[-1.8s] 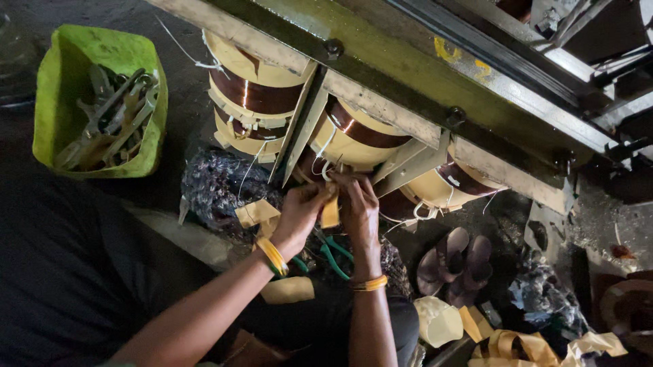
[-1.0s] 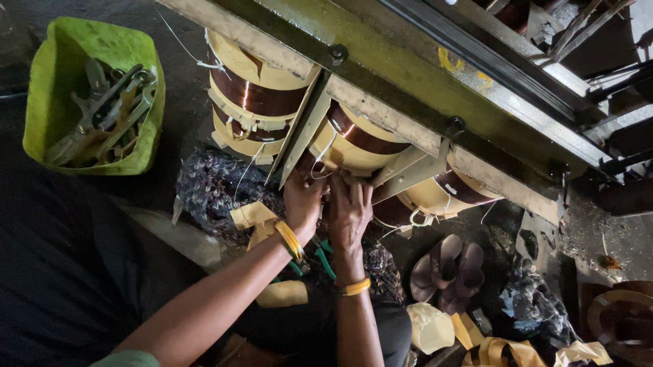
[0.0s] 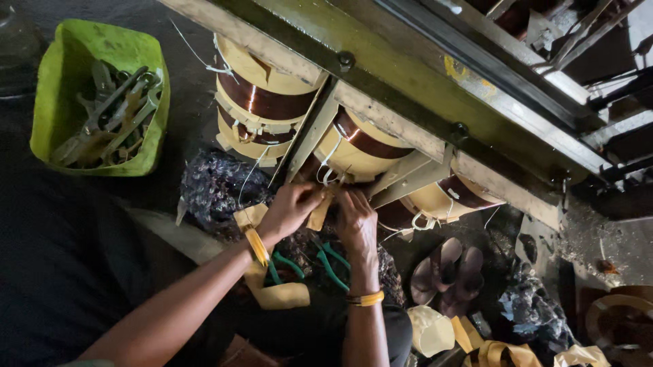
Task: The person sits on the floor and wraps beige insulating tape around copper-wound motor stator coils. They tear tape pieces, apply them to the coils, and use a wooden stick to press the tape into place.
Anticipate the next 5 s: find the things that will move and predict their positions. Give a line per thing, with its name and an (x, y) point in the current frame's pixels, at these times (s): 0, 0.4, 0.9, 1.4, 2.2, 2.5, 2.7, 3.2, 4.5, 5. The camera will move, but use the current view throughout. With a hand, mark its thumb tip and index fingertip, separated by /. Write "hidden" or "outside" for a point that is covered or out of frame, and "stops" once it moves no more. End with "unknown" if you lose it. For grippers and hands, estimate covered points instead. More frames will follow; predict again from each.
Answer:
short beige tape strip: (321, 207) (332, 175) (339, 177) (336, 177) (325, 187) (325, 190) (326, 191) (337, 188) (341, 175) (340, 178)
left hand: (321, 199)/(320, 198) (324, 193)/(325, 184) (326, 181)/(319, 179) (313, 195)/(323, 184) (309, 194)/(315, 191) (320, 194)/(313, 170) (322, 195)/(318, 186) (317, 171)/(320, 190) (319, 183)/(322, 172) (338, 175)/(330, 172)
right hand: (340, 204)/(335, 189) (339, 193)/(343, 179) (331, 197)/(340, 178) (328, 192)/(331, 181) (334, 195)/(332, 184) (335, 196)/(333, 184) (337, 196)/(334, 182) (336, 194)/(338, 191) (329, 187)/(328, 180) (330, 199)/(337, 184)

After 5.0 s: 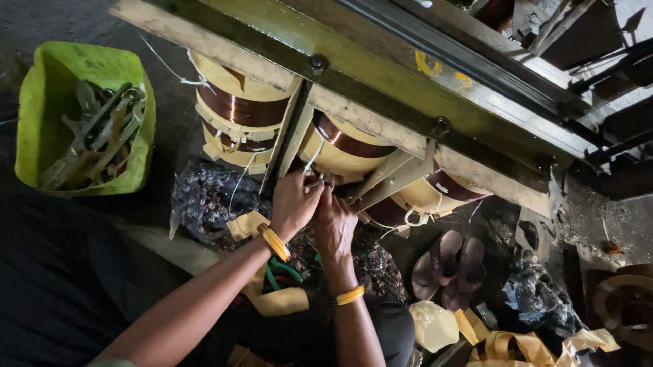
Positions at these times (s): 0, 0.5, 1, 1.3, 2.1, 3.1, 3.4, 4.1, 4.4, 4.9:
left hand: (323, 178)/(315, 175) (318, 188)/(320, 180) (317, 188)/(318, 186) (316, 186)/(321, 183) (316, 185)/(320, 184) (316, 194)/(312, 181) (311, 194)/(311, 187) (316, 196)/(320, 184) stops
right hand: (318, 202)/(324, 186) (324, 195)/(330, 180) (316, 193)/(333, 183) (319, 179)/(321, 176) (326, 185)/(329, 182) (321, 207)/(322, 185) (320, 219)/(332, 187) (325, 195)/(330, 186) (340, 199)/(339, 187) (314, 223)/(323, 190)

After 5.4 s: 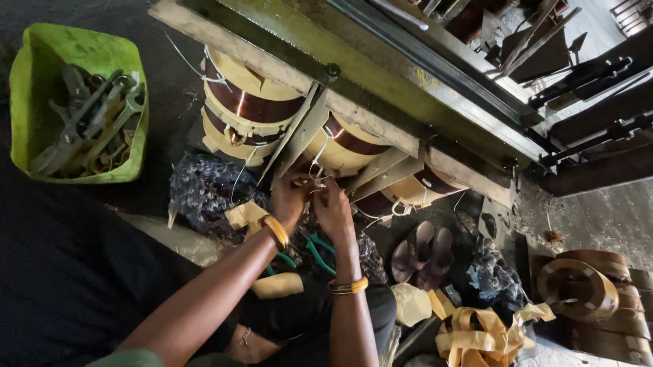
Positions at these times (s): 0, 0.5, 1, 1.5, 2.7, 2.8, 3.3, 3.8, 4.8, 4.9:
long beige tape strip: (253, 229) (253, 229) (256, 242) (286, 228) (234, 274) stops
short beige tape strip: hidden hidden hidden hidden (392, 335) (395, 340) (394, 338) (383, 339) (382, 337) (376, 330)
left hand: (316, 185)/(314, 179) (288, 179)/(295, 184) (219, 175)/(226, 176) (281, 245)/(287, 215) (329, 288)/(331, 248) (359, 301)/(359, 257) (383, 332)/(382, 327) (364, 317)/(374, 322) (360, 328)/(369, 323) (351, 318)/(359, 312)
right hand: (317, 192)/(326, 171) (323, 181)/(327, 170) (266, 218)/(275, 198) (302, 229)/(301, 223) (421, 355)/(417, 349) (421, 353)/(417, 346) (423, 354)/(421, 349) (402, 359)/(399, 353) (425, 342)/(435, 333) (430, 331)/(438, 321)

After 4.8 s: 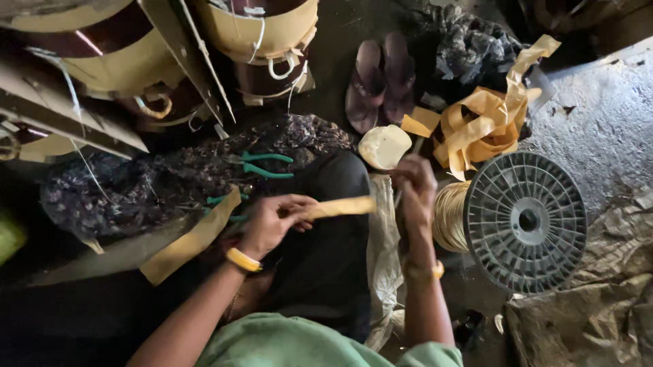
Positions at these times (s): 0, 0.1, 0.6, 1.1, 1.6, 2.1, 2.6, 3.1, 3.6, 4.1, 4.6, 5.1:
short beige tape strip: (337, 208) (323, 208) (282, 224) (284, 229) (290, 226) (307, 243) (293, 185) (253, 187) (269, 180) (296, 142) (275, 113) (263, 111)
left hand: (307, 215)/(315, 205) (286, 216)/(295, 204) (249, 235)/(257, 217) (264, 234)/(268, 209) (267, 226)/(273, 218) (262, 253)/(275, 248) (278, 197)/(291, 182) (255, 168)/(259, 149) (270, 157)/(281, 135) (243, 93)/(239, 76) (253, 66)/(253, 63) (249, 63)/(242, 53)
right hand: (393, 180)/(398, 165) (400, 163)/(402, 148) (387, 168)/(379, 147) (299, 227)/(293, 202) (319, 227)/(320, 221) (347, 234)/(350, 230) (310, 217)/(289, 203) (307, 195)/(306, 171) (308, 152)/(294, 138) (303, 113)/(298, 117) (267, 91)/(261, 88) (254, 80)/(243, 73)

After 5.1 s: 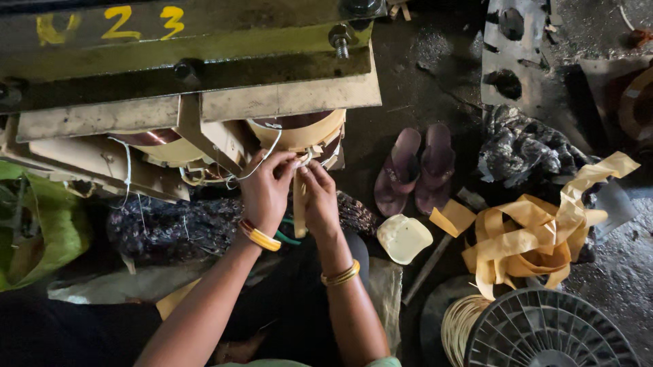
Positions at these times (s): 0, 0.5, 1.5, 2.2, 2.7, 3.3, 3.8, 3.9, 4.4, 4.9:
short beige tape strip: (300, 199) (308, 166) (305, 155) (308, 152) (300, 156) (280, 151) (292, 170) (293, 169) (294, 165) (302, 195)
left hand: (295, 161)/(292, 151) (297, 160)/(294, 157) (291, 167)/(297, 154) (302, 157)/(298, 156) (307, 178)/(298, 161) (288, 161)/(280, 159) (297, 177)/(291, 169) (298, 182)/(294, 172) (302, 181)/(296, 174) (306, 182)/(307, 183)
right hand: (300, 168)/(293, 160) (310, 177)/(314, 162) (309, 160)/(305, 160) (316, 172)/(308, 158) (307, 163)/(310, 158) (306, 176)/(294, 164) (296, 171)/(284, 164) (297, 169)/(290, 164) (294, 168)/(293, 162) (304, 177)/(285, 165)

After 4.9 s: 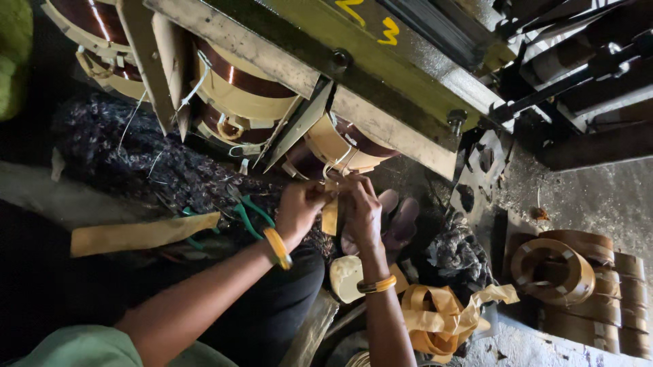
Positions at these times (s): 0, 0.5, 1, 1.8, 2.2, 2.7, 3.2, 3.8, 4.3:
short beige tape strip: (330, 209) (338, 182) (331, 180) (333, 184) (325, 206) (336, 180) stops
left hand: (334, 198)/(331, 199) (323, 190)/(326, 182) (328, 183)/(325, 182) (314, 200)/(319, 189) (328, 194)/(329, 206) (329, 185)/(328, 185) (321, 186)/(324, 181) (325, 185)/(317, 186) (329, 188)/(330, 182)
right hand: (346, 197)/(340, 180) (342, 187)/(351, 178) (330, 194)/(333, 181) (335, 192)/(333, 181) (335, 194)/(334, 185) (337, 191)/(345, 192) (323, 197)/(333, 176) (335, 201)/(339, 176) (333, 190)/(341, 177)

